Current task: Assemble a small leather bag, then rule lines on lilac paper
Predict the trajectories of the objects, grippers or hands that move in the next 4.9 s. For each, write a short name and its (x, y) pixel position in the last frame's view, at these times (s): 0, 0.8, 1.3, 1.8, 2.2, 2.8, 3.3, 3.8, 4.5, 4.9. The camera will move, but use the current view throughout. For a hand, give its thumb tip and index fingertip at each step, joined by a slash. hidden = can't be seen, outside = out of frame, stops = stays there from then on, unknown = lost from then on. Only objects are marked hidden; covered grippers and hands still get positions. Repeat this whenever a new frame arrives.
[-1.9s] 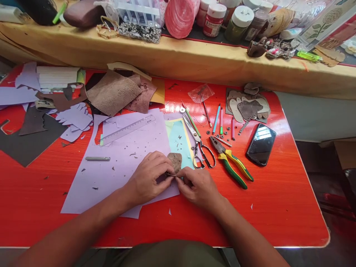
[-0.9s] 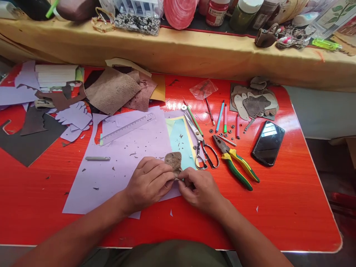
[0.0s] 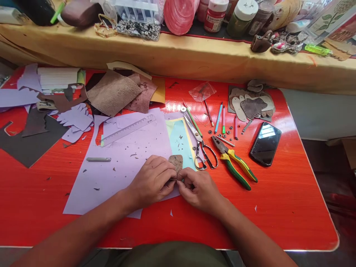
left hand: (173, 176)/(174, 180) (173, 175)/(174, 180) (172, 177)/(175, 182) (168, 179)/(174, 182) (170, 175)/(174, 178) (167, 156)/(168, 151) (171, 157)/(172, 159) (172, 164)/(176, 167) (169, 165)/(173, 169) (170, 165)/(172, 168)
right hand: (180, 182)/(179, 184) (182, 182)/(177, 182) (184, 181)/(181, 185) (183, 180)/(179, 181) (182, 180)/(177, 179) (180, 179)/(178, 178) (179, 177)/(179, 177) (180, 175)/(181, 177) (179, 172)/(178, 175) (179, 171)/(178, 175)

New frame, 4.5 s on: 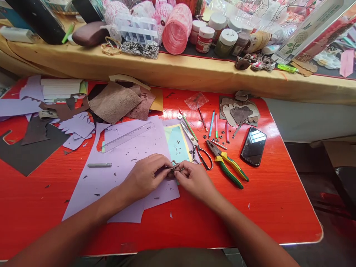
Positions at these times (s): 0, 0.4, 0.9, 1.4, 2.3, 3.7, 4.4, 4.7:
left hand: (168, 167)/(171, 171) (169, 168)/(171, 171) (168, 167)/(170, 170) (167, 167)/(170, 169) (167, 169)/(170, 168) (165, 173)/(170, 173) (160, 177)/(174, 173) (162, 179)/(172, 175)
right hand: (177, 174)/(177, 177) (177, 173)/(177, 177) (180, 169)/(179, 169) (178, 169)/(174, 166) (176, 172)/(173, 175) (176, 176)/(172, 175) (184, 184)/(172, 173) (186, 189)/(171, 174)

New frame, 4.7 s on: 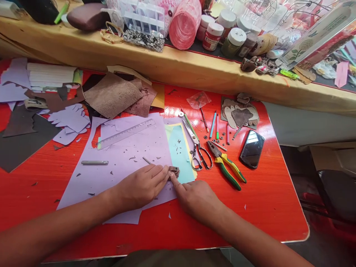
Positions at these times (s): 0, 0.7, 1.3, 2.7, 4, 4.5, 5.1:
small brown leather bag: (174, 172) (172, 173) (172, 172) (169, 171) (169, 166) (169, 169) (170, 171)
left hand: (162, 180)/(173, 176) (163, 177)/(173, 172) (165, 172)/(171, 169) (167, 169)/(172, 160) (165, 166)/(168, 157) (162, 163)/(169, 160) (165, 165)/(168, 162)
right hand: (185, 190)/(170, 174) (181, 181)/(171, 175) (177, 171)/(176, 170) (174, 171)/(173, 170) (178, 167)/(174, 168) stops

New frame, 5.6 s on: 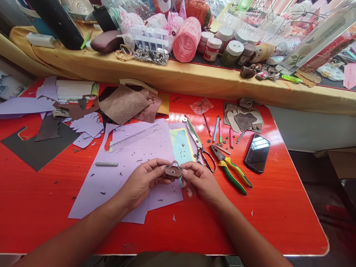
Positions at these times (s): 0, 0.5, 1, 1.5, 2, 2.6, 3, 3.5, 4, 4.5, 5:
left hand: (170, 166)/(172, 165) (171, 168)/(172, 167) (169, 167)/(172, 165) (170, 169)/(174, 162) (173, 173)/(176, 163) (174, 174)/(176, 166) (176, 179)/(177, 169) (174, 178)/(175, 171) (175, 180)/(175, 171) (174, 180)/(175, 171) (171, 168)/(170, 163)
right hand: (182, 171)/(178, 171) (181, 170)/(179, 172) (182, 169)/(178, 170) (185, 166)/(179, 166) (179, 173)/(178, 168) (182, 168)/(178, 167) (179, 171)/(178, 172) (178, 172)/(180, 174) (175, 178)/(173, 177) (176, 176)/(175, 175) (184, 170)/(180, 168)

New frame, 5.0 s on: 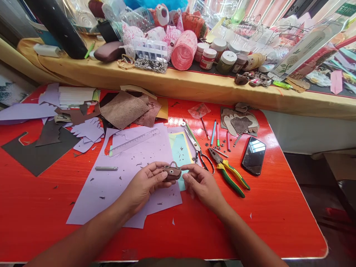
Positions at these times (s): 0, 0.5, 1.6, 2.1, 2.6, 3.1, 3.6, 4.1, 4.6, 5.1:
small brown leather bag: (172, 173) (174, 175) (176, 174) (176, 174) (176, 178) (168, 161) (160, 127) (187, 124) (224, 94) (230, 74)
left hand: (170, 171)/(169, 166) (168, 169)/(173, 167) (171, 169)/(173, 168) (171, 168)/(173, 167) (177, 174)/(177, 173) (172, 156)/(168, 158) (167, 123)/(162, 124) (194, 123)/(184, 122) (231, 95)/(224, 94) (236, 75)/(232, 69)
right hand: (183, 173)/(179, 171) (183, 173)/(181, 172) (184, 171)/(179, 171) (185, 171)/(180, 170) (183, 173)/(179, 172) (186, 173)/(180, 172) (181, 180)/(176, 179) (178, 186)/(172, 181) (176, 193)/(169, 184) (171, 195)/(170, 193)

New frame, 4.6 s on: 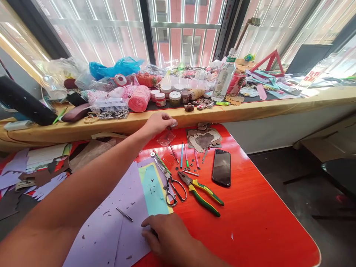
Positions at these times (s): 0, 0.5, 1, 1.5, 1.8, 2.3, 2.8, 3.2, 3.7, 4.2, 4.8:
small brown leather bag: (173, 124) (178, 106) stops
left hand: (178, 123)/(173, 123) (182, 106)/(178, 103) (181, 110)/(178, 104) (179, 113)/(179, 108) (180, 110)/(177, 108) (177, 111)/(175, 106) (180, 109)/(177, 107) stops
right hand: (144, 235)/(140, 226) (142, 239)/(145, 237) (143, 249)/(146, 244) (144, 251)/(146, 242) (145, 249)/(146, 242) (145, 250)/(145, 241) (142, 252)/(145, 241) (141, 252)/(145, 242) (142, 251)/(146, 242) stops

